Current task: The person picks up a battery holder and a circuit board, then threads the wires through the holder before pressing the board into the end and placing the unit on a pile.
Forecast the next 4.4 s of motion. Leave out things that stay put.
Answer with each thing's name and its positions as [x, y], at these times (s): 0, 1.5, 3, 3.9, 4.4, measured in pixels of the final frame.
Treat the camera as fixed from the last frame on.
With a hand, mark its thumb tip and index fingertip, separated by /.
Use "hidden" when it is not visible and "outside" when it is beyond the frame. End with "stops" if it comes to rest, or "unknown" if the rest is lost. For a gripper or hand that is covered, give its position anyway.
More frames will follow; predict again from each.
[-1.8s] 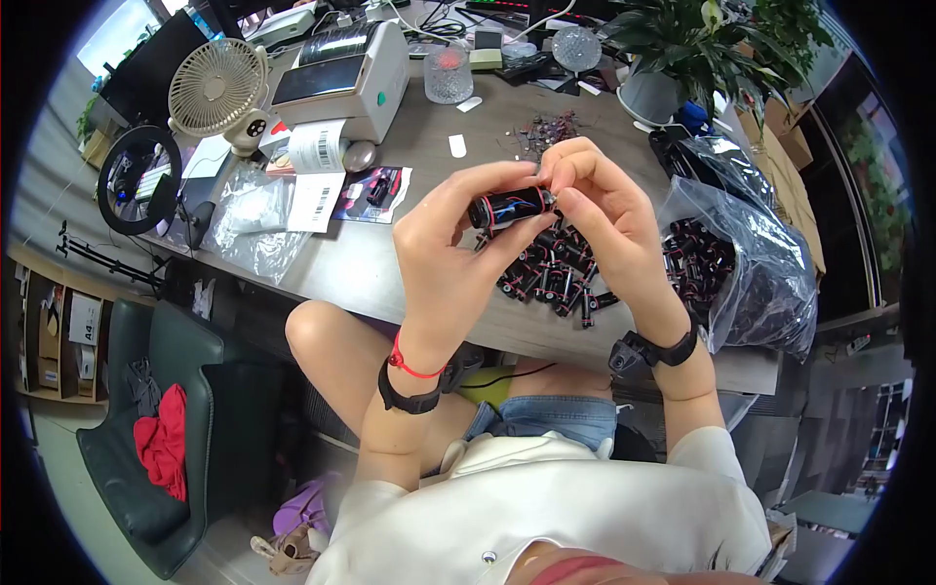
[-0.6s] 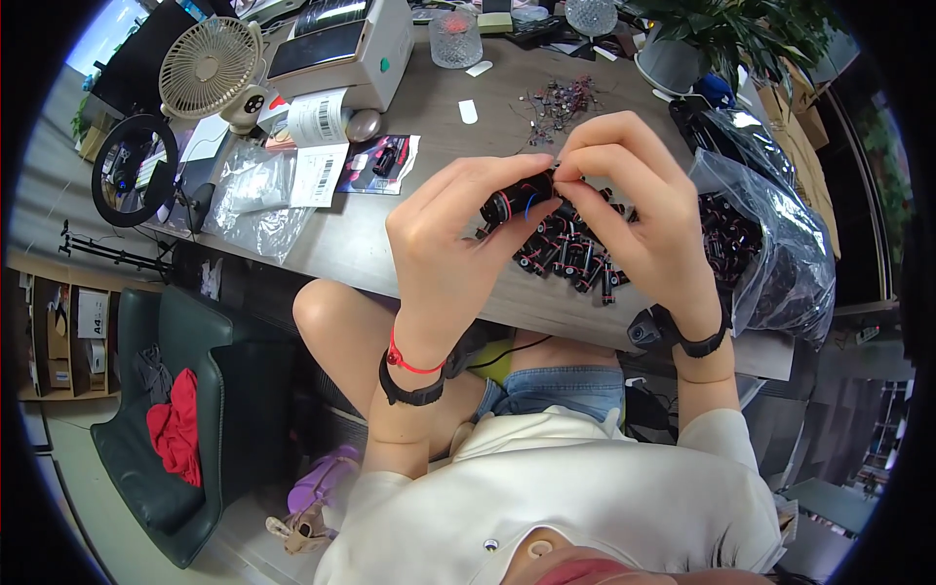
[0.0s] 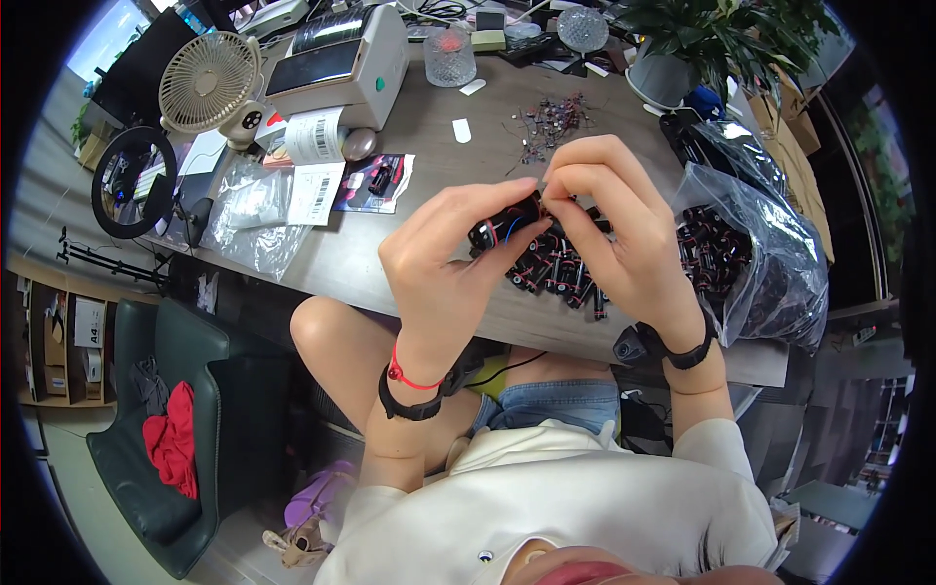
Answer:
black battery holder with red bands: [507, 224] [516, 251] [526, 198] [531, 196] [514, 194]
left hand: [527, 223]/[521, 180] [519, 227]/[532, 201] [506, 204]/[504, 158] [517, 203]/[504, 167] [490, 196]/[492, 170]
right hand: [559, 203]/[559, 191] [547, 221]/[544, 211] [549, 199]/[537, 163] [544, 186]/[536, 165] [513, 170]/[510, 175]

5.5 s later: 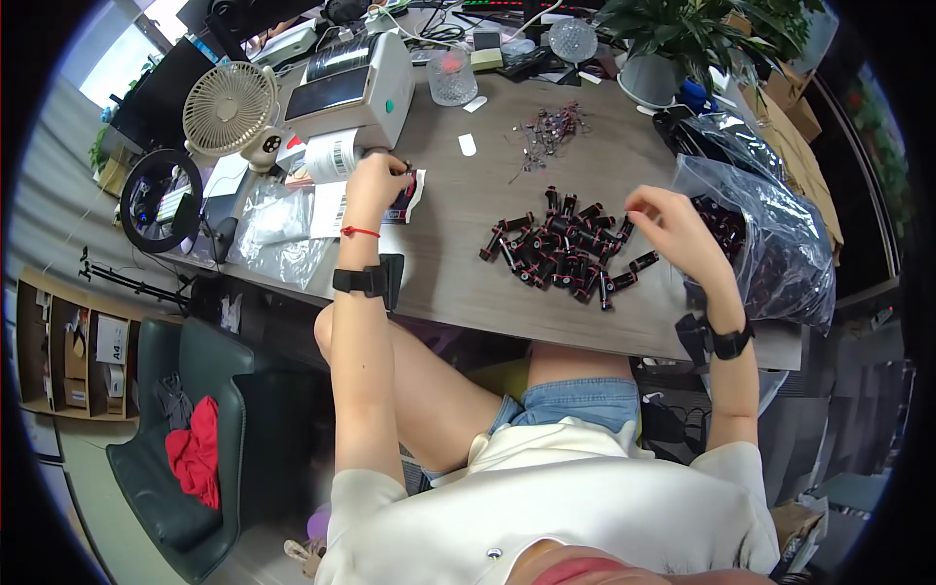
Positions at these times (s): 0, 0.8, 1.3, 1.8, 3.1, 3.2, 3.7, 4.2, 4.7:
black battery holder with red bands: [516, 224] [518, 219] [509, 192] [498, 139] [481, 152] [483, 153] [490, 163] [503, 169] [507, 175]
small circuit board with wires: hidden [548, 141] [548, 147] [533, 127] [519, 139] [518, 133] [520, 149] [524, 153] [527, 161]
left hand: [405, 179]/[401, 166] [516, 226]/[513, 213] [506, 208]/[498, 199] [505, 158]/[502, 138] [510, 158]/[490, 131] [519, 162]/[500, 124] [523, 174]/[512, 135] [535, 177]/[529, 134] [536, 187]/[525, 143]
right hand: [637, 209]/[637, 203] [550, 157]/[552, 150] [555, 158]/[560, 151] [546, 116]/[541, 115] [530, 151]/[527, 129] [532, 151]/[532, 128] [532, 160]/[530, 140] [541, 160]/[535, 141] [542, 166]/[540, 150]

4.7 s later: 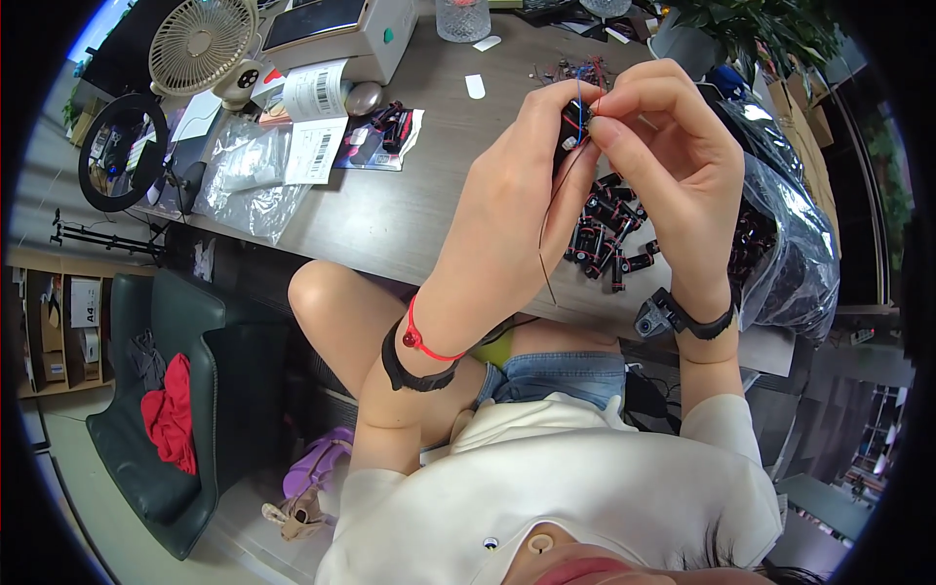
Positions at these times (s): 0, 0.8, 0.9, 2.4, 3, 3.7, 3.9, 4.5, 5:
black battery holder with red bands: [569, 132] [566, 155] [568, 152] [568, 193] [572, 188] [551, 171] [548, 168] [560, 192] [545, 186]
small circuit board with wires: [582, 116] [577, 143] [579, 141] [582, 184] [585, 186] [561, 167] [560, 154] [579, 179] [564, 167]
left hand: [584, 150]/[580, 92] [568, 182]/[562, 106] [568, 186]/[568, 109] [569, 212]/[580, 148] [566, 198]/[570, 143] [559, 182]/[545, 138] [557, 182]/[549, 135] [586, 206]/[590, 144] [574, 188]/[578, 170]
right hand: [601, 126]/[602, 106] [594, 149]/[598, 127] [591, 152]/[595, 132] [604, 193]/[606, 169] [606, 192]/[614, 172] [587, 177]/[591, 161] [586, 174]/[590, 158] [621, 189]/[614, 179] [620, 191]/[612, 181]

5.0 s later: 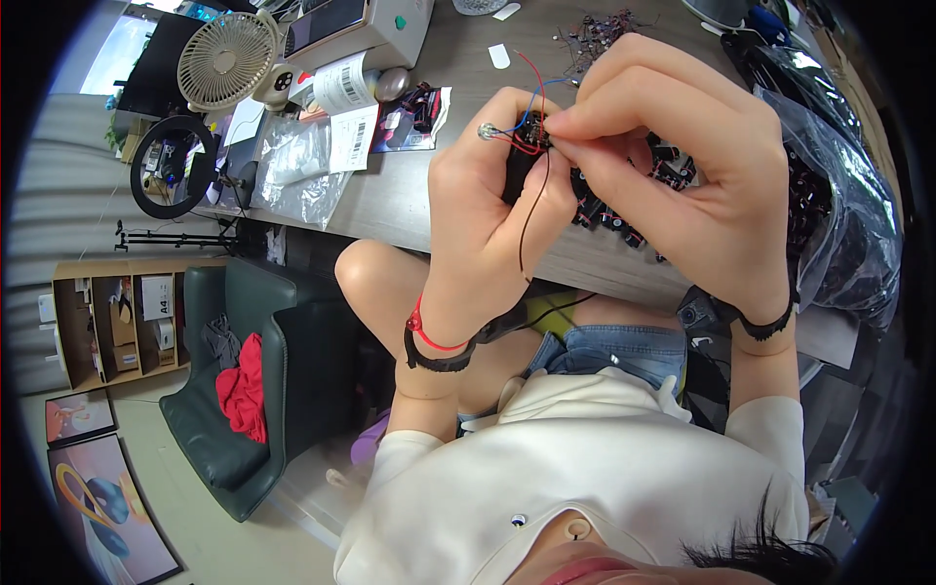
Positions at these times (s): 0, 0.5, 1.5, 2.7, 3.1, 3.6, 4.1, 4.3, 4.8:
black battery holder with red bands: [522, 155] [526, 143] [510, 94] [492, 86] [482, 99] [474, 96] [476, 109] [489, 116] [497, 115]
small circuit board with wires: [534, 132] [533, 111] [519, 75] [527, 63] [523, 74] [511, 72] [516, 90] [533, 101] [539, 104]
left hand: [554, 152]/[560, 132] [471, 80]/[558, 73] [481, 86]/[492, 91] [507, 102]/[488, 52] [498, 112]/[481, 79] [492, 109]/[473, 76] [492, 125]/[480, 94] [505, 134]/[498, 102] [515, 131]/[503, 106]
right hand: [603, 149]/[582, 140] [564, 116]/[555, 101] [554, 93]/[553, 60] [564, 91]/[544, 65] [565, 97]/[538, 73] [558, 108]/[530, 77] [560, 112]/[532, 97] [566, 121]/[543, 105] [556, 125]/[535, 89]

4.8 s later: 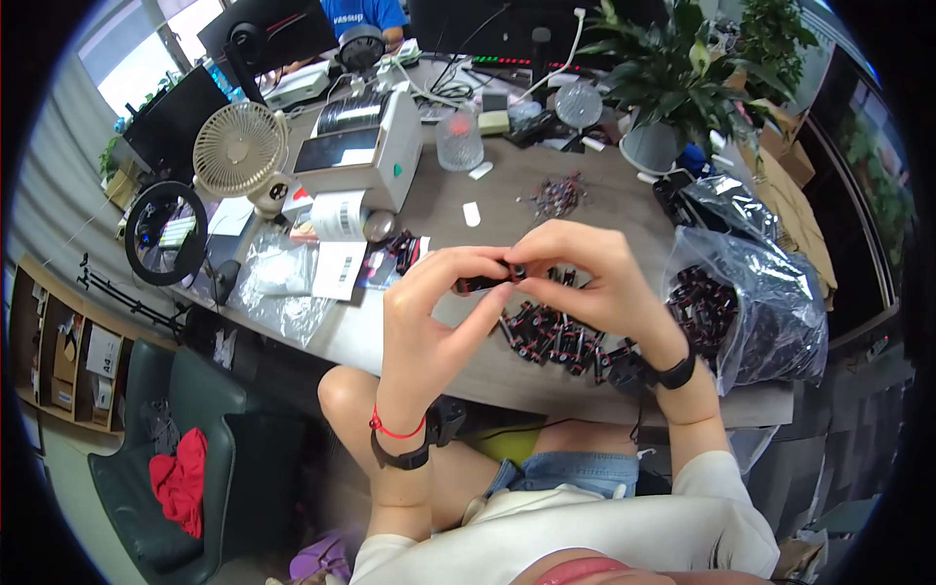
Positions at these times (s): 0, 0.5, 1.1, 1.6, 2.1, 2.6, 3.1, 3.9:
black battery holder with red bands: [490, 278] [495, 251] [503, 241] [502, 231] [523, 240] [525, 261] [489, 261] [511, 274]
small circuit board with wires: [519, 272] [512, 254] [524, 233] [507, 213] [533, 227] [547, 248] [521, 252] [542, 266]
left hand: [501, 291]/[496, 272] [488, 258]/[482, 253] [492, 248]/[494, 225] [485, 237]/[497, 215] [510, 256]/[516, 234] [523, 277]/[525, 253] [488, 275]/[494, 261] [501, 287]/[506, 269]
right hand: [528, 286]/[519, 262] [515, 269]/[510, 246] [527, 249]/[523, 228] [513, 304]/[506, 289] [538, 294]/[548, 267] [618, 220]/[613, 199] [565, 262]/[558, 254] [562, 279]/[549, 265]

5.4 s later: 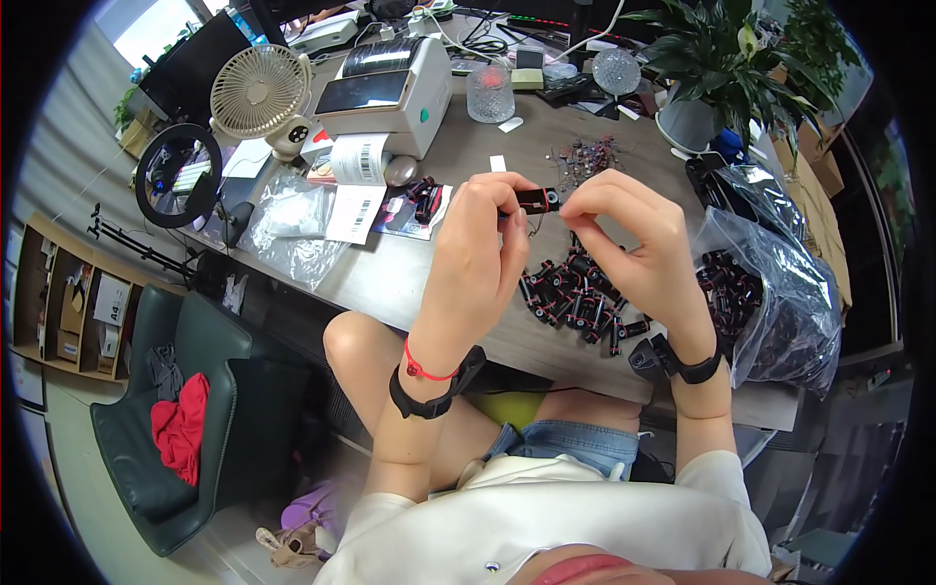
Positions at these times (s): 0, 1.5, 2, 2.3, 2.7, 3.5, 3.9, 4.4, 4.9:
black battery holder with red bands: [526, 203] [544, 204] [533, 195] [535, 193] [533, 202] [533, 214] [537, 227] [539, 231] hidden
small circuit board with wires: [556, 199] [571, 194] [559, 181] [562, 178] [560, 185] [566, 205] [575, 223] [577, 228] [584, 226]
left hand: [514, 215]/[514, 203] [530, 219]/[526, 173] [531, 217]/[515, 167] [531, 216]/[533, 185] [536, 215]/[534, 185] [537, 229]/[540, 203] [538, 245]/[541, 224] [537, 252]/[542, 233] unknown
right hand: [581, 219]/[578, 211] [568, 209]/[566, 181] [577, 201]/[576, 191] [583, 196]/[598, 174] [556, 218]/[568, 197] [602, 203]/[595, 191] [603, 235]/[596, 222] [605, 234]/[600, 222] [613, 232]/[604, 217]

